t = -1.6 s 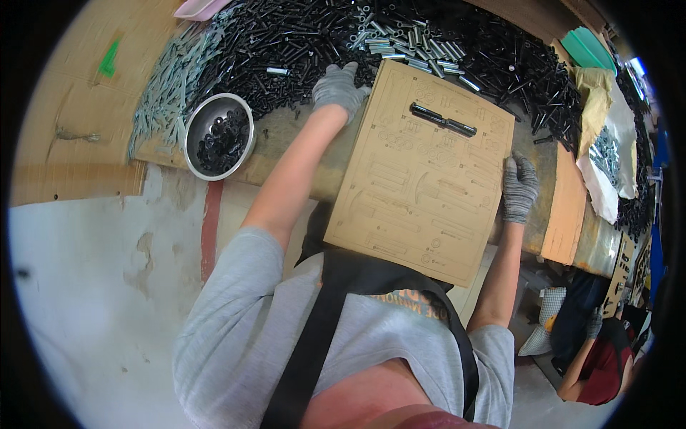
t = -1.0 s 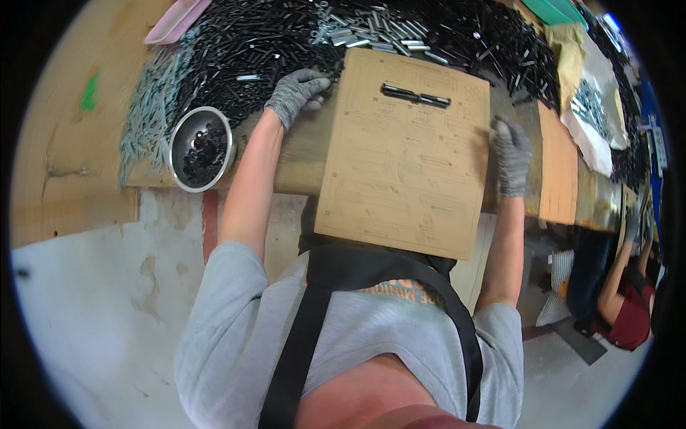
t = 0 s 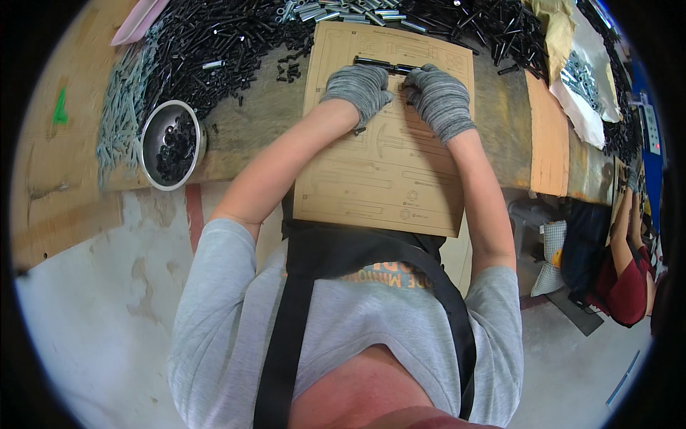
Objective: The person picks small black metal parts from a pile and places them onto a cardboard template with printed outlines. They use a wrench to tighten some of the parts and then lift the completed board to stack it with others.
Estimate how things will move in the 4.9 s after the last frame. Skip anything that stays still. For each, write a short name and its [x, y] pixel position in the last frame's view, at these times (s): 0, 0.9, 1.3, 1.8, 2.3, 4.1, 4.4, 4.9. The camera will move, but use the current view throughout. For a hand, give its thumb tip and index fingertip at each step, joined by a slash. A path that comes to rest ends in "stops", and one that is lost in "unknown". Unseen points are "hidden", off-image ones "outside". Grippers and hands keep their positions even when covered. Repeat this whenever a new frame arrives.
bunch of small black screws: [359, 130] [359, 130] [359, 130] [359, 130] [359, 130] [358, 86] [352, 86] [361, 82]
left hand: [391, 95]/[378, 89] [346, 100]/[348, 92] [383, 94]/[375, 89] [402, 102]/[400, 84] [402, 98]/[399, 83] [350, 110]/[347, 98] [347, 96]/[339, 88] [363, 92]/[361, 79]
right hand: [412, 91]/[412, 85] [419, 111]/[421, 102] [415, 84]/[413, 79] [414, 92]/[411, 85] [414, 89]/[415, 81] [371, 96]/[372, 92] [360, 79]/[358, 74] [373, 84]/[375, 78]

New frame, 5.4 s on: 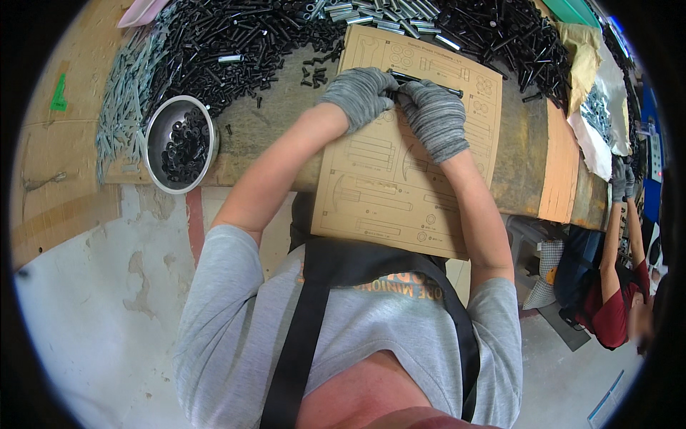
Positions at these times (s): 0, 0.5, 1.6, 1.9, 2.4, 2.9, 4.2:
silver open-end wrench: hidden hidden hidden [180, 71] [178, 22] [427, 72] [373, 65]
left hand: [392, 103]/[391, 88] [383, 105]/[375, 97] [148, 98]/[143, 99] [179, 82]/[179, 70] [201, 30]/[208, 24] [409, 61]/[419, 54] [349, 69]/[345, 61]
right hand: [402, 98]/[403, 92] [402, 105]/[406, 104] [396, 122]/[397, 117] [394, 122]/[397, 118] [364, 97]/[363, 83] [445, 97]/[439, 93] [386, 38]/[385, 34]

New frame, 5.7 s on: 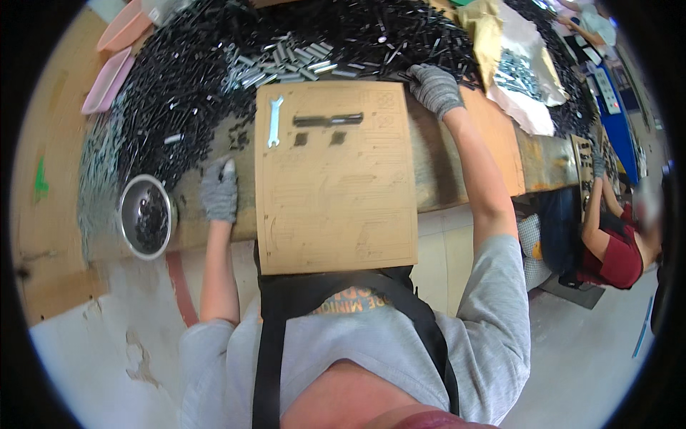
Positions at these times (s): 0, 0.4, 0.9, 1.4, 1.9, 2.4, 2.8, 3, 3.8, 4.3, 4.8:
pair of long black bolts: [407, 75] [406, 87] [380, 134] stops
left hand: [230, 165]/[226, 159] [230, 158]/[233, 152] [370, 139]/[371, 125] [374, 142]/[374, 129] [327, 133]/[323, 129] [339, 144]/[329, 142] [248, 142]/[244, 138] [240, 155]/[236, 150] [368, 161]/[363, 148] [376, 143]/[376, 127] [375, 142]/[376, 130]
right hand: [416, 83]/[415, 73] [420, 101]/[422, 90] [395, 141]/[396, 133] [404, 146]/[406, 136] [372, 147]/[370, 138] [356, 145]/[353, 136] [393, 59]/[407, 54] [387, 51]/[412, 42] [404, 163]/[405, 151] [410, 144]/[411, 131] [424, 98]/[432, 93]

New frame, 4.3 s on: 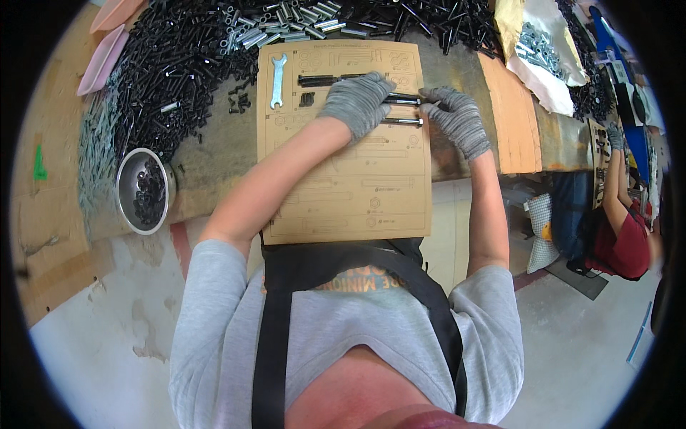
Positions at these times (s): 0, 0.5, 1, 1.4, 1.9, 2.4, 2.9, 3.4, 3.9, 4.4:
long black hex bolt: hidden hidden [442, 81] [322, 226] [325, 227] [325, 227] [325, 227] [325, 227] [325, 227] hidden
silver metal sleeve: [169, 107] [169, 107] [169, 107] [169, 107] [169, 107] [175, 106] [260, 83] [370, 138] [369, 144] [369, 144]
left hand: [388, 105]/[388, 88] [387, 104]/[388, 92] [270, 122]/[271, 112] [306, 232]/[303, 212] [291, 200]/[292, 179] [164, 112]/[169, 104] [253, 99]/[247, 91] [365, 146]/[362, 134] outside outside
right hand: [425, 108]/[426, 95] [440, 62]/[448, 58] [446, 101]/[444, 89] [344, 229]/[338, 219] [360, 211]/[358, 192] [466, 144]/[468, 137] [459, 140]/[462, 136] stops

